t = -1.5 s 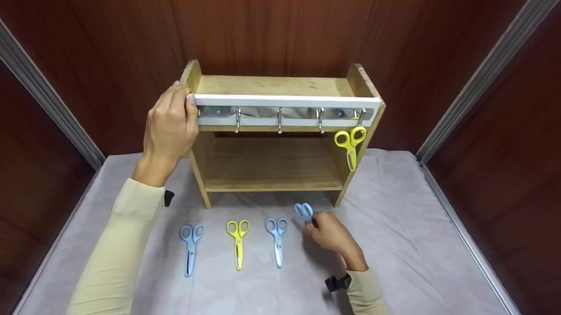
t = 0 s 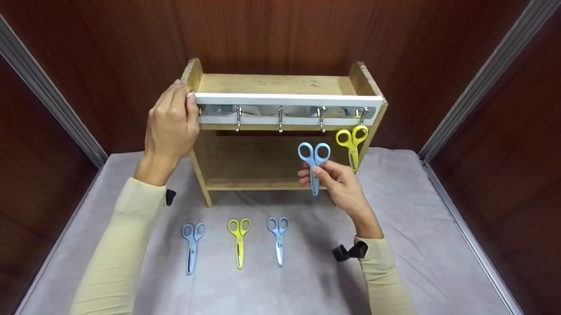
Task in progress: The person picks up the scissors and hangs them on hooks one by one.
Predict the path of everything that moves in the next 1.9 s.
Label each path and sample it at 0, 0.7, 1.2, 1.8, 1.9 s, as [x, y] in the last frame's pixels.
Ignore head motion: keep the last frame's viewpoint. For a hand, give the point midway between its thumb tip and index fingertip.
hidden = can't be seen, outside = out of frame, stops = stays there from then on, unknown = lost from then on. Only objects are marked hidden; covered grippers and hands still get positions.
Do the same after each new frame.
light blue scissors: [315, 164] [313, 150] stops
right hand: [312, 165] [311, 151] stops

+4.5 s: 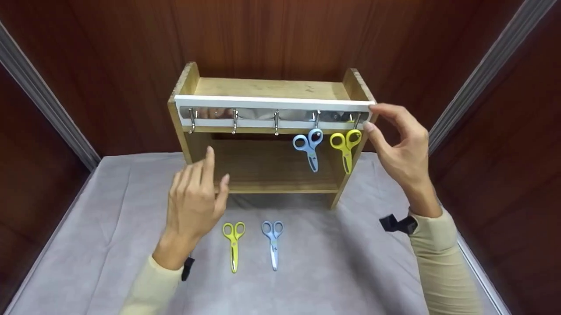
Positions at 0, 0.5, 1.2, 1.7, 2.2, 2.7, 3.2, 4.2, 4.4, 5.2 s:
light blue scissors: [273, 242] [273, 242] [273, 242] [273, 242] [273, 241] [273, 240] [273, 236] [275, 219] [275, 217] [274, 199]
left hand: [225, 160] [251, 188] [275, 215] [277, 223] [272, 228] [272, 229] [271, 225] [279, 220] [281, 216] [282, 195]
right hand: [373, 114] [370, 93] [359, 96] stops

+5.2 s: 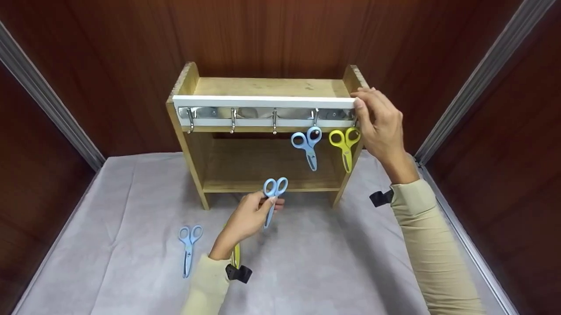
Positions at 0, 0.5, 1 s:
light blue scissors: [273, 198] [272, 182] [265, 161]
left hand: [282, 194] [283, 178] [278, 157]

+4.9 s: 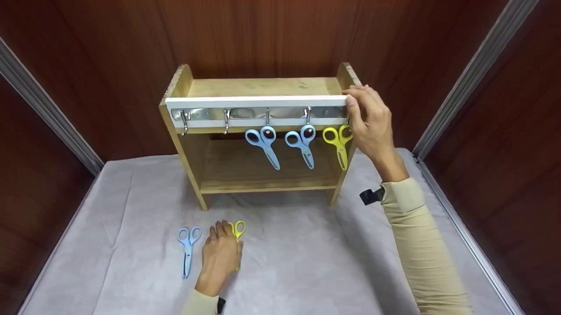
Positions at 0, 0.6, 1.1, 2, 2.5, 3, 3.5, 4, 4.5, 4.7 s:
yellow scissors: [236, 241] [235, 240] [235, 240] [232, 227] [234, 215] [231, 201] [227, 181] [224, 162] [219, 152] [219, 151]
left hand: [238, 228] [238, 230] [234, 228] [240, 229] [245, 208] [248, 193] [245, 173] [242, 155] [237, 144] [237, 144]

